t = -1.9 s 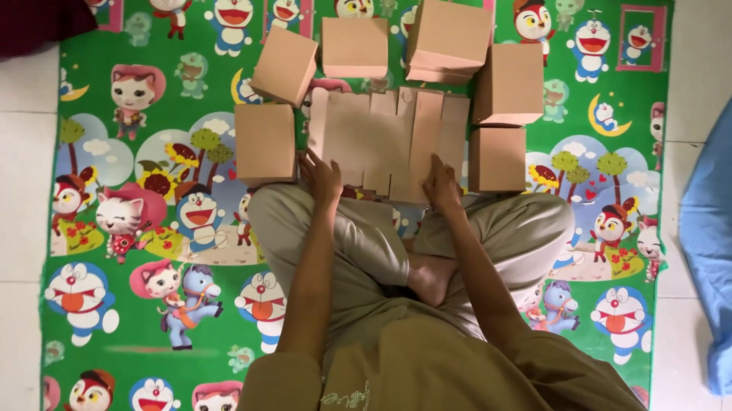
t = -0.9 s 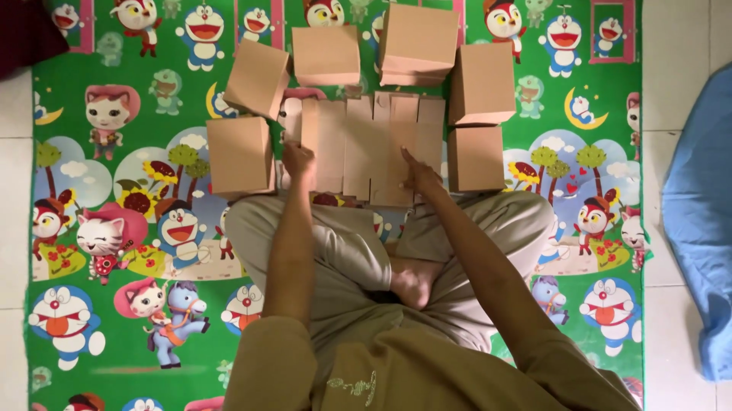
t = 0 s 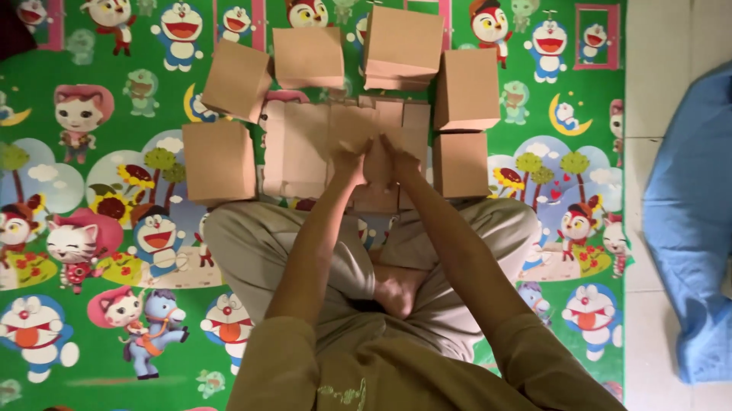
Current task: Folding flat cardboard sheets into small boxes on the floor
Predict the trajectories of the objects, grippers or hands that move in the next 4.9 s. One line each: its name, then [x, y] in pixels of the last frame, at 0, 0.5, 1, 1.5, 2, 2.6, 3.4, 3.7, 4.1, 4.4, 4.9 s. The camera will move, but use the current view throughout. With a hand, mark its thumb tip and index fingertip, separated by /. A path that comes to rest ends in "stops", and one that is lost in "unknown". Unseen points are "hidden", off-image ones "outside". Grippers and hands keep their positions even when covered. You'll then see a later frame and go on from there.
flat die-cut cardboard box sheet: [366, 151] [369, 129] [364, 134] [357, 155] [349, 169] [350, 166] stops
left hand: [375, 174]/[363, 142] [375, 186]/[364, 151] [335, 167]/[338, 165] [299, 190]/[302, 183] [335, 196]/[316, 199] [327, 171]/[324, 178] [346, 186]/[336, 180] [332, 195]/[327, 202] [341, 205]/[324, 210] [353, 185]/[324, 200] [353, 191]/[326, 195]
right hand: [391, 186]/[385, 144] [397, 169]/[399, 128] [387, 186]/[403, 161] [443, 191]/[450, 176] [412, 210]/[407, 203] [387, 235]/[387, 205] [392, 191]/[398, 186] [392, 208]/[402, 187] [395, 215]/[397, 200] [392, 196]/[409, 177] [391, 195]/[403, 196]

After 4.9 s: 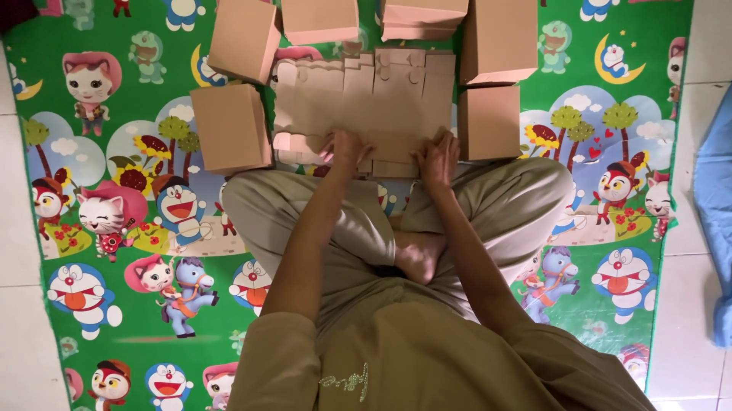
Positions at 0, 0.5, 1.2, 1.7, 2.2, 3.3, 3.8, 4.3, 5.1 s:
left hand: [370, 148]/[342, 153] [360, 137]/[345, 148] [363, 143]/[334, 145] [358, 146]/[336, 159] [363, 164]/[338, 162] [389, 121]/[385, 113] [364, 109]/[351, 71] [364, 129]/[372, 105] [333, 127]/[319, 73]
right hand: [412, 152]/[425, 153] [407, 157]/[421, 158] [393, 153]/[416, 144] [394, 156]/[417, 144] [423, 117]/[435, 101] [424, 132]/[421, 93] [425, 142]/[396, 109] [423, 123]/[396, 105] [432, 145]/[397, 103]

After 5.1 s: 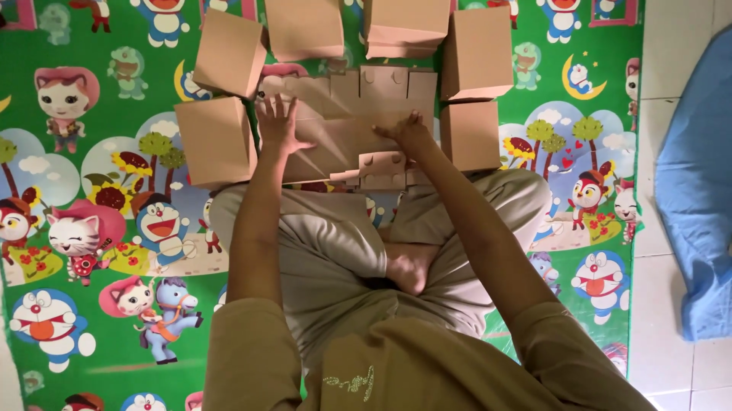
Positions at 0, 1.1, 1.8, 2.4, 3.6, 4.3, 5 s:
flat die-cut cardboard box sheet: [347, 139] [351, 142] [362, 145] [397, 170] [408, 138] [338, 135] [349, 149]
left hand: [312, 150]/[296, 99] [330, 127]/[313, 111] [453, 159]/[445, 157] [421, 189]/[418, 180] [446, 212]/[448, 194] [384, 201]/[379, 189] [398, 204]/[388, 196]
right hand: [409, 164]/[373, 125] [413, 165]/[406, 134] [421, 166]/[425, 169] [446, 185]/[446, 187] [419, 203]/[429, 199] [410, 161]/[421, 154] [401, 198]/[400, 195]

